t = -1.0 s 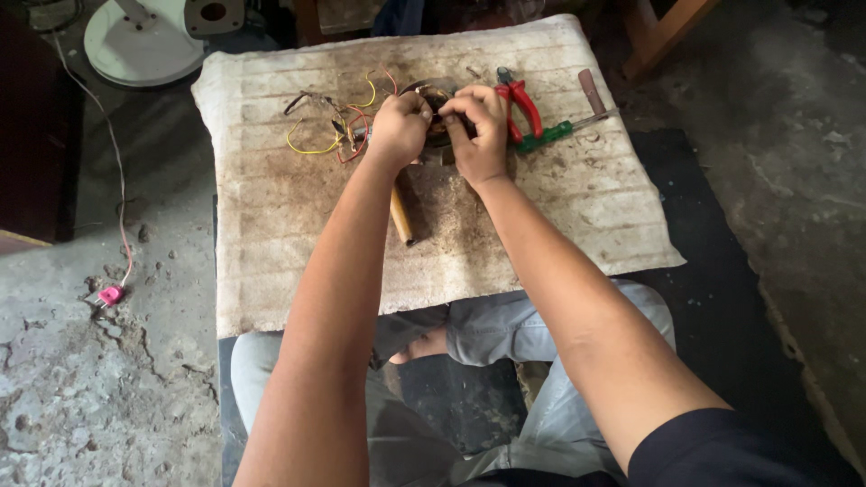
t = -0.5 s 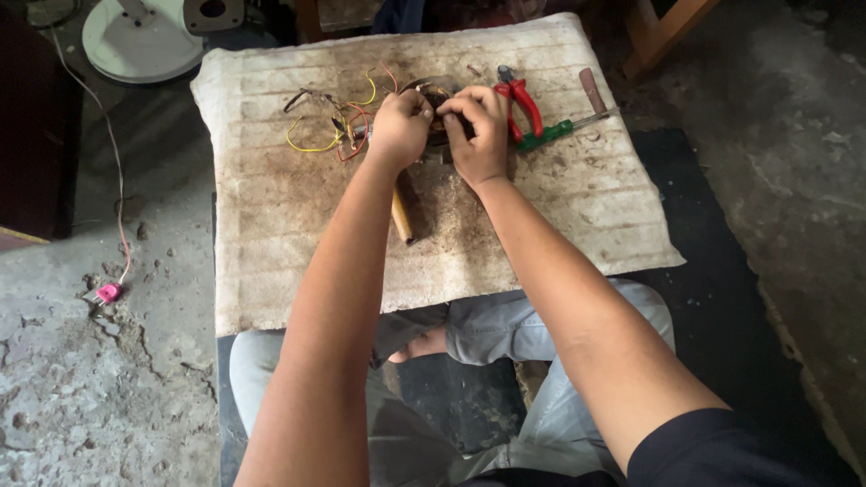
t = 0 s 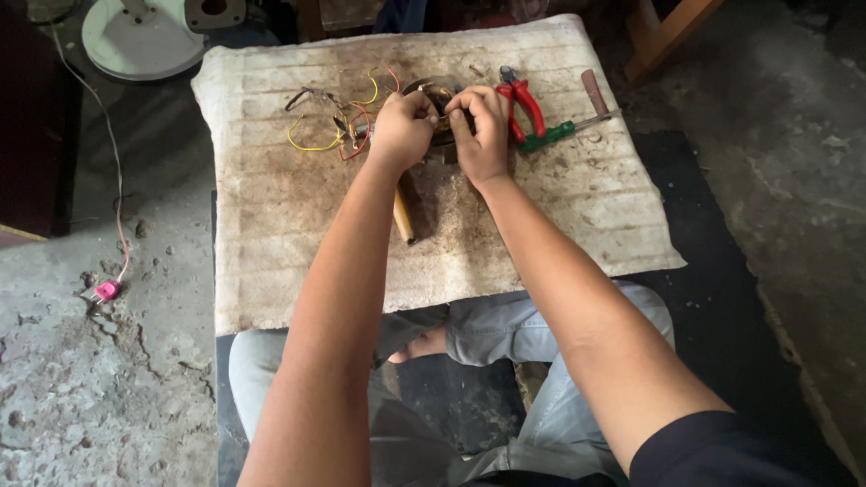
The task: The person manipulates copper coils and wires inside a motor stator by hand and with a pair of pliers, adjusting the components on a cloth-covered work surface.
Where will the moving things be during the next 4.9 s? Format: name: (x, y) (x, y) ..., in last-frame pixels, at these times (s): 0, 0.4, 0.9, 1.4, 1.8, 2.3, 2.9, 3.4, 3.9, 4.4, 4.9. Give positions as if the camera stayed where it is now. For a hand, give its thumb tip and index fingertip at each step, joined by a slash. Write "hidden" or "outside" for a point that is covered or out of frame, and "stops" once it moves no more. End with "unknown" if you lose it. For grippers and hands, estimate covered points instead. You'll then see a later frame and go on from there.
left hand: (433, 120)/(429, 117) (432, 110)/(431, 111) (432, 120)/(429, 120) (434, 135)/(422, 125) (436, 140)/(423, 126) (435, 134)/(422, 135) (443, 135)/(431, 115) (443, 137)/(427, 115) (443, 137)/(430, 116) (442, 135)/(433, 124) (450, 144)/(433, 127)

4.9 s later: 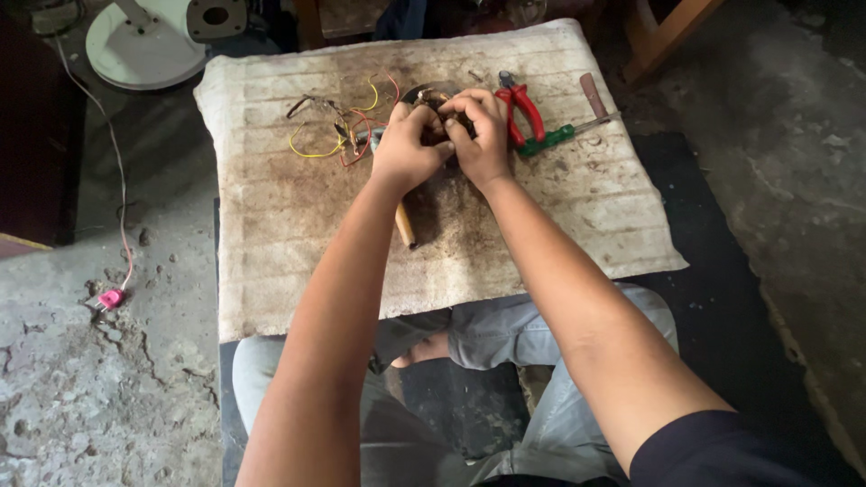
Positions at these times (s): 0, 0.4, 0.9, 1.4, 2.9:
left hand: (449, 149)/(432, 133) (447, 157)/(431, 131) (447, 160)/(429, 136) (445, 158)/(430, 135) (455, 168)/(438, 140)

